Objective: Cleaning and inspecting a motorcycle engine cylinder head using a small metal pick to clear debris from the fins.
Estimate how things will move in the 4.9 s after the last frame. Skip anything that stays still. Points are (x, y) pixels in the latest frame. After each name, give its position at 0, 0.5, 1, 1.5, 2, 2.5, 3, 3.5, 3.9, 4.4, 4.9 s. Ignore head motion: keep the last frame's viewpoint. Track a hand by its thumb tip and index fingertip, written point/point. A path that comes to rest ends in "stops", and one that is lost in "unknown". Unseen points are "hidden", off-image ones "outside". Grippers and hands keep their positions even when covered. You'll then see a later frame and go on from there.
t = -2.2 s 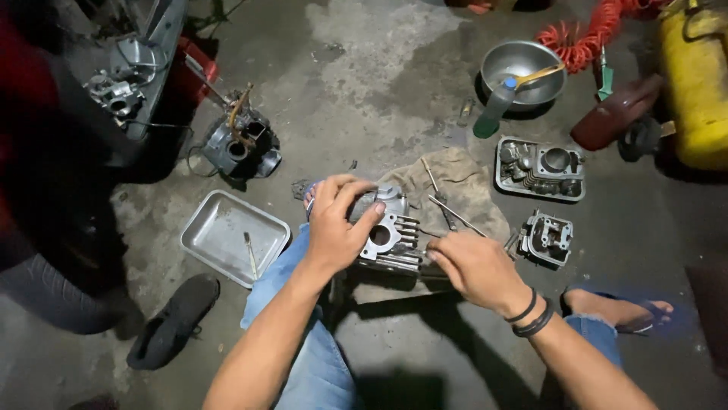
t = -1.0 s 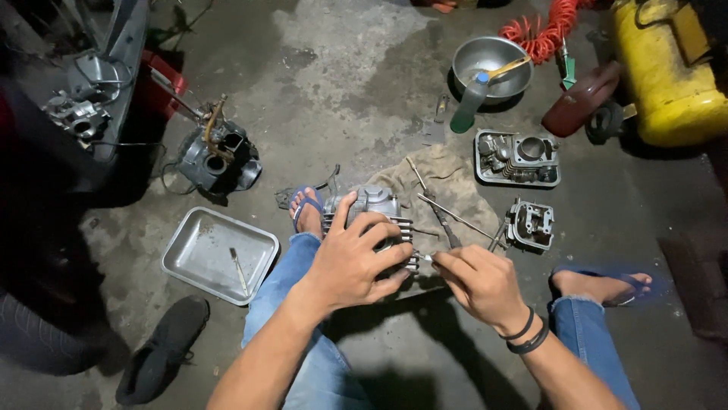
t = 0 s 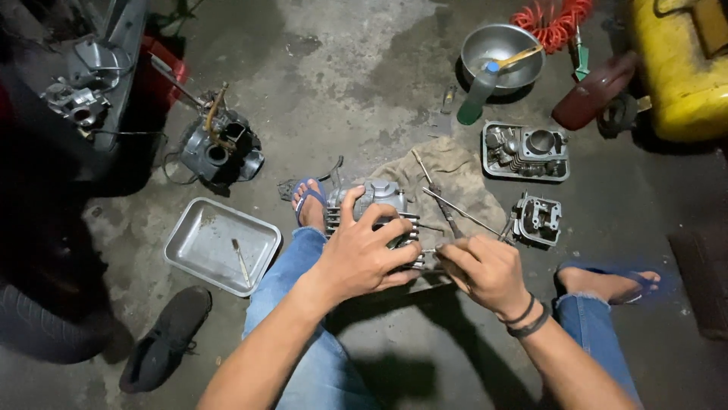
right hand: (442, 257)/(440, 249) (438, 245)/(436, 247) (439, 247)/(432, 233) (443, 256)/(441, 253) (435, 246)/(435, 259) (430, 254)/(424, 243) (431, 246)/(432, 251) (432, 246)/(446, 261) (437, 259)/(433, 240) (441, 261)/(431, 248) (434, 249)/(440, 245)

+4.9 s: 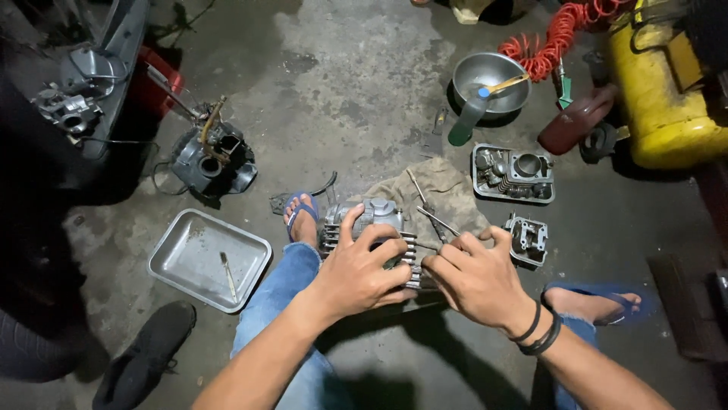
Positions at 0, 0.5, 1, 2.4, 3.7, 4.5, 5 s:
small metal pick: (421, 266) (421, 267) (419, 268) (428, 268) (422, 264) (418, 263) (437, 267)
left hand: (422, 289)/(397, 273) (421, 290)/(400, 270) (423, 290)/(401, 273) (423, 292)/(398, 271) (423, 289)/(404, 265) (419, 293)/(403, 256) (401, 259)/(376, 227)
right hand: (430, 269)/(436, 265) (430, 262)/(448, 271) (433, 273)/(429, 265) (436, 275)/(430, 255) (437, 265)/(437, 268) (426, 258)/(434, 271) (444, 273)/(447, 254)

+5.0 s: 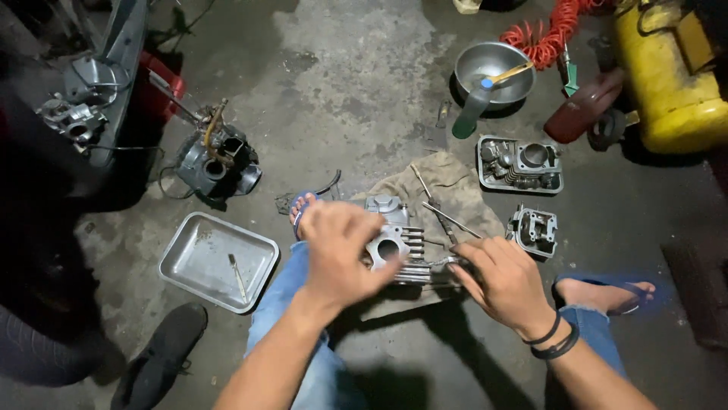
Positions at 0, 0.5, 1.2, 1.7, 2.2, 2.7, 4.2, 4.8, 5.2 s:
small metal pick: (445, 262) (445, 262) (437, 264) (435, 263) (430, 264) (430, 265) (432, 263) (499, 270) (481, 281)
left hand: (408, 255)/(381, 224) (396, 226)/(384, 198) (395, 223)/(385, 205) (396, 220)/(386, 204) (389, 221)/(387, 205) (388, 219)/(387, 206) (382, 217)/(388, 204) (440, 268)/(419, 213) (477, 283)/(468, 271)
right hand: (452, 268)/(454, 249) (458, 259)/(459, 251) (444, 262)/(439, 260) (440, 263)/(435, 258) (441, 261)/(438, 261) (437, 264)/(437, 260) (438, 264)/(444, 259) (513, 279)/(520, 272) (496, 287)/(504, 282)

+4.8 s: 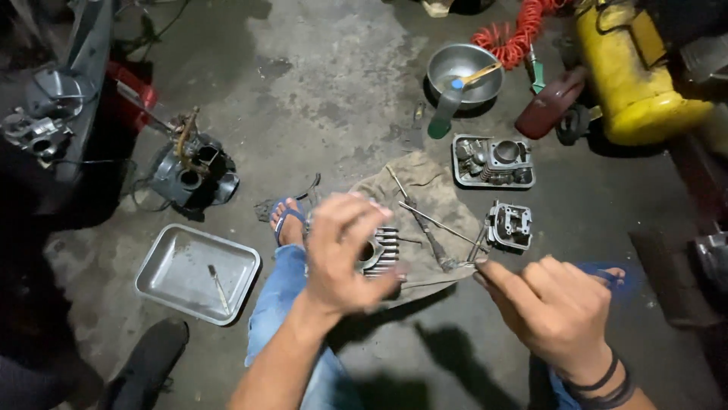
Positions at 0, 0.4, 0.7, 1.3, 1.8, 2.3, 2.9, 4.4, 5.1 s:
small metal pick: (468, 264) (450, 276) (459, 315) hidden hidden (486, 300) (462, 251) hidden (357, 223)
left hand: (408, 265)/(386, 212) (446, 278)/(437, 266) (439, 311)/(434, 317) (457, 324)/(456, 329) (467, 331)/(471, 310) (312, 226)/(299, 216) (321, 200)/(321, 181) (328, 202)/(325, 222) (328, 202)/(326, 222)
right hand: (481, 272)/(488, 265) (465, 280)/(472, 275) (470, 322)/(468, 314) (468, 347)/(470, 342) (480, 336)/(479, 325) (497, 307)/(493, 301) (468, 257)/(466, 254) (362, 231)/(366, 228) (363, 227)/(363, 225)

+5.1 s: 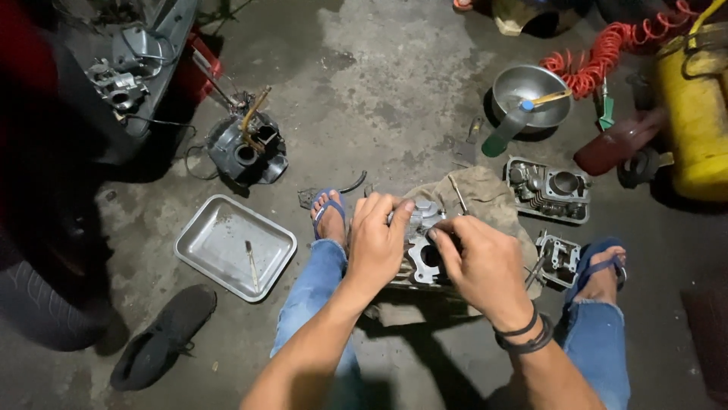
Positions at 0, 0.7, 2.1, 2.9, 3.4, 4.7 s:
left hand: (411, 203)/(401, 221) (411, 204)/(401, 220) (408, 205)/(396, 223) (413, 206)/(401, 224) (408, 203)/(396, 227) (375, 202)/(410, 212)

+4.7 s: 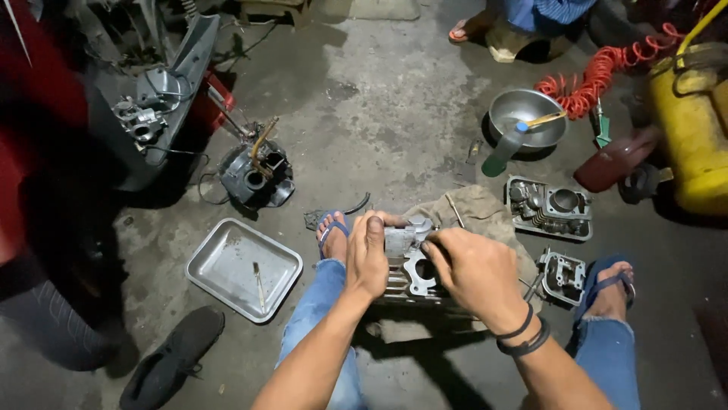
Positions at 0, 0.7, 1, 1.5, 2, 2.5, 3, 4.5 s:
small metal pick: (423, 240) hidden hidden hidden hidden (425, 236) (440, 239) (469, 228)
left hand: (369, 218)/(404, 227) (381, 220)/(402, 228) (385, 220)/(402, 230) (381, 219)/(403, 230) (390, 223)/(402, 234) (391, 222)/(400, 238) (391, 222)/(397, 239) (389, 221)/(390, 245)
right hand: (430, 248)/(433, 244) (420, 256)/(423, 254) (421, 252)/(425, 248) (424, 255)/(430, 252) (424, 252)/(432, 251) (430, 246)/(441, 244) (440, 249)/(450, 246) (467, 229)/(474, 235)

